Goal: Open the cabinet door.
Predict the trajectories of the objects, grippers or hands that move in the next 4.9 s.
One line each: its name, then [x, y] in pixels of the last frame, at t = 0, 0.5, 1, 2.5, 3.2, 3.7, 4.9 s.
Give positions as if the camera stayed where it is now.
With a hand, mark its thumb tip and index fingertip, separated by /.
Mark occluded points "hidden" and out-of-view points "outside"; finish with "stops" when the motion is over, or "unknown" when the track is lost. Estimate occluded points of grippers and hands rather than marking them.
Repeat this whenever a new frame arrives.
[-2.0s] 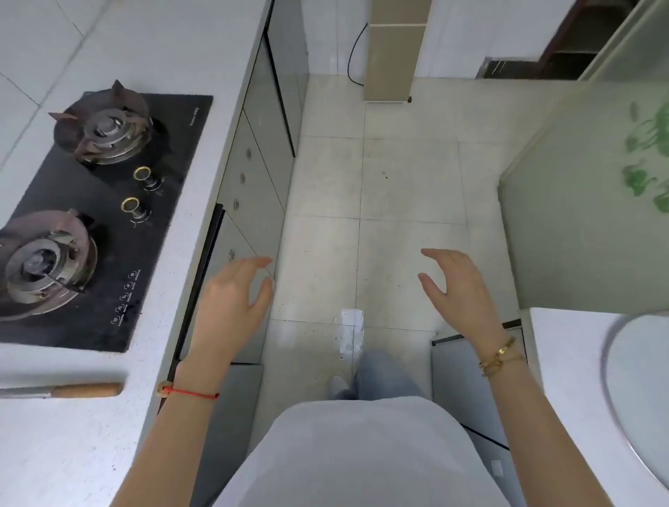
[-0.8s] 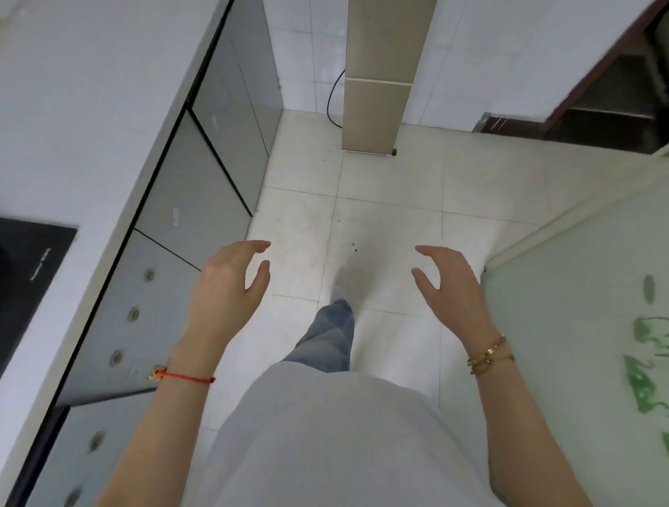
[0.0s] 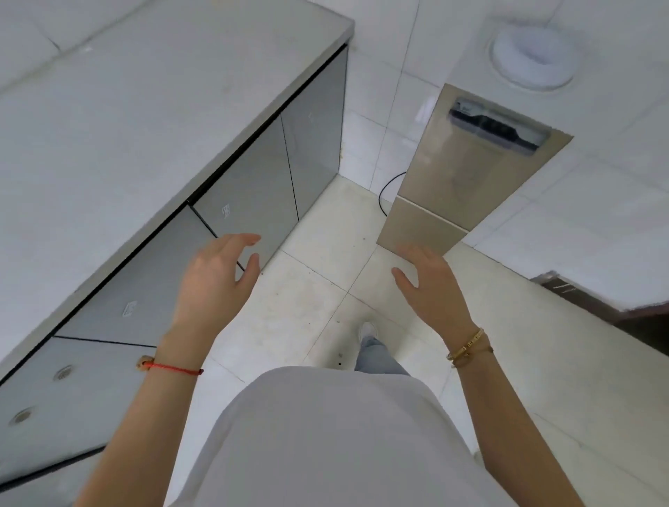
grey cabinet door with black trim: [148, 295] [148, 295] [148, 295] [148, 295] [175, 277] [178, 276] [205, 311]
left hand: [251, 259]/[255, 241] [271, 219]/[263, 208] [216, 222]/[204, 212] [199, 250]/[190, 247] [164, 224]/[164, 222] [160, 224]/[162, 222] [232, 277]/[213, 280]
right hand: [395, 270]/[396, 251] [374, 163]/[362, 150] [300, 149]/[285, 139] [237, 210]/[225, 205] [218, 212]/[205, 201] [216, 215]/[202, 205] [243, 287]/[231, 279]

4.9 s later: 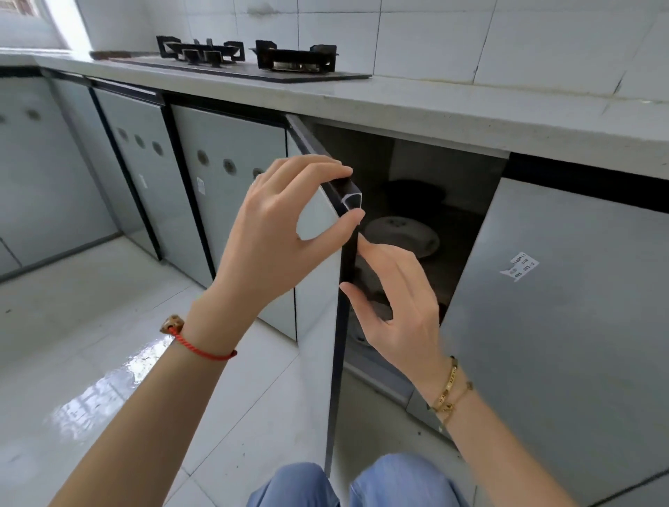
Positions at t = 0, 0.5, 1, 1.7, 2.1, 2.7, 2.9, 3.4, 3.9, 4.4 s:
grey cabinet door with black trim: [317, 287] [271, 287] [233, 282] [220, 276] [227, 266] stops
grey cabinet door with black trim: [559, 335] [559, 335] [559, 335] [559, 335] [559, 335] [559, 335] [606, 329] [594, 362] [668, 431] outside
left hand: [357, 206]/[344, 171] [217, 202]/[205, 174] [75, 181]/[61, 160] [57, 186]/[25, 140] [258, 221]/[258, 193] [489, 233]/[480, 195] [496, 231]/[488, 202] [491, 276]/[489, 257] [586, 430]/[604, 382] outside
right hand: [348, 279]/[361, 246] [228, 285]/[236, 236] [147, 282]/[142, 214] [133, 261]/[125, 208] [319, 245]/[316, 208] [509, 207]/[537, 162] [511, 205]/[538, 159] [524, 239]/[554, 191] [639, 378]/outside unknown

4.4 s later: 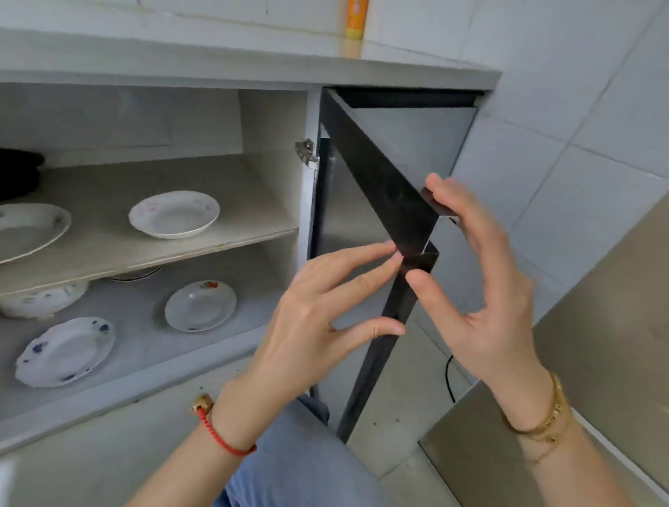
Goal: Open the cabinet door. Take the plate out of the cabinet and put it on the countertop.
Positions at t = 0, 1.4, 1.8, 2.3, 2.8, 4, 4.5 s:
grey cabinet door with black trim: [366, 267] [400, 267] [397, 269] [351, 203] stops
small white dish with pink flowers: [174, 213] [174, 213] [174, 213] [174, 213] [174, 213] [176, 216] [146, 218]
left hand: [404, 321]/[395, 252] [468, 280]/[480, 232] [388, 254]/[389, 215] [186, 228]/[189, 195] [112, 221]/[104, 200] [132, 229]/[134, 227] [73, 246]/[77, 234]
right hand: [410, 261]/[440, 191] [531, 238]/[560, 181] [506, 227]/[515, 184] [322, 226]/[320, 195] [243, 205]/[242, 189] [215, 212]/[222, 216] [209, 214]/[212, 216]

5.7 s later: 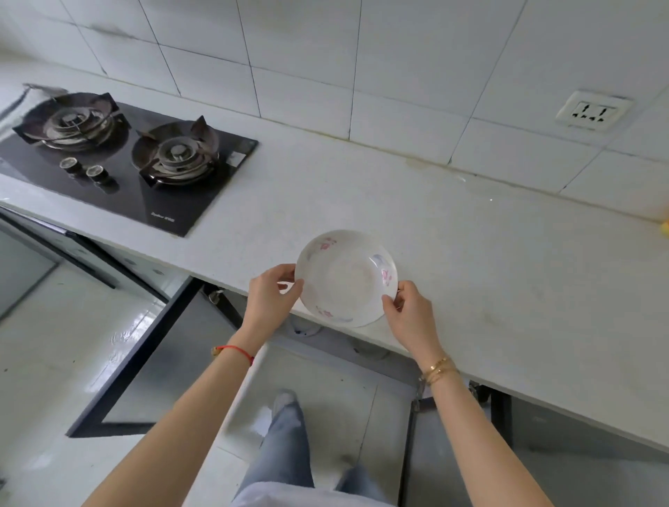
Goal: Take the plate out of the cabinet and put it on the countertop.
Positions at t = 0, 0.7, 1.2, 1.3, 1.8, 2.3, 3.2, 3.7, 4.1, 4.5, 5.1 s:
small white dish with pink flowers: [346, 278] [310, 158] [311, 152] stops
left hand: [299, 282]/[306, 271] [278, 159]/[283, 153] [282, 152]/[286, 147] [283, 151]/[286, 147] [271, 143]/[272, 135] [257, 194]/[262, 181] [198, 370]/[206, 346] [207, 340]/[215, 323] [243, 337]/[244, 325] [266, 314]/[265, 304] [284, 288]/[281, 284]
right hand: [386, 297]/[391, 298] [337, 171]/[341, 174] [334, 162]/[335, 163] [334, 161]/[336, 163] [337, 162]/[346, 155] [352, 218]/[361, 202] [324, 388]/[333, 363] [313, 357]/[322, 340] [319, 348]/[326, 336] [320, 318]/[327, 308] [325, 292]/[331, 295]

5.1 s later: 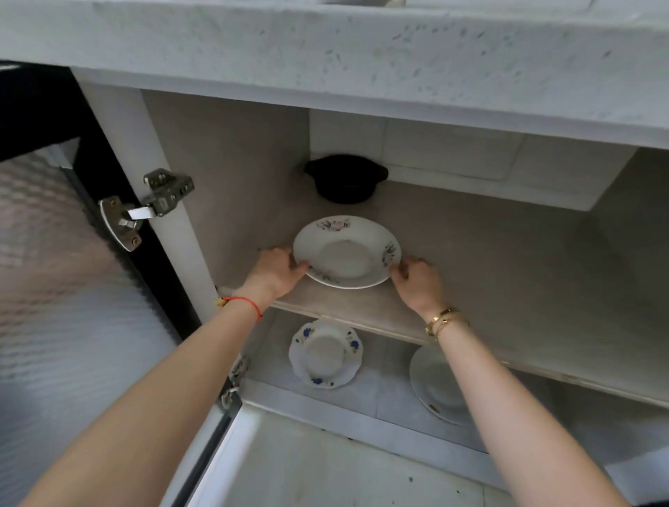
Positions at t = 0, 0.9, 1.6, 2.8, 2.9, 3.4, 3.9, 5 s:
large white plate with floral rim: [347, 252] [357, 339] [360, 355] hidden hidden outside outside outside
left hand: [306, 262]/[297, 262] [300, 354]/[300, 326] [269, 417]/[268, 365] unknown
right hand: [392, 263]/[399, 273] [411, 362]/[408, 356] [447, 428]/[444, 397] unknown

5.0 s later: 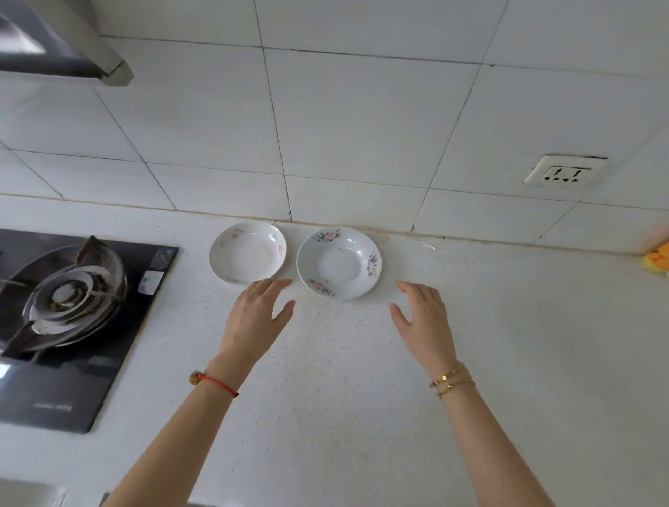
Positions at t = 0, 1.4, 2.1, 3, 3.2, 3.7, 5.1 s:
scalloped white plate with blue flowers: hidden [275, 424] [275, 424] [275, 424] [275, 424] [275, 424] [270, 464]
left hand: [292, 304]/[288, 284] outside outside [227, 503]/[226, 492] [244, 469]/[241, 458] [256, 430]/[252, 424] [250, 481]/[248, 470]
right hand: [392, 306]/[399, 285] outside outside [305, 487]/[309, 472] [303, 457]/[308, 444] [301, 419]/[306, 411] [295, 469]/[295, 460]

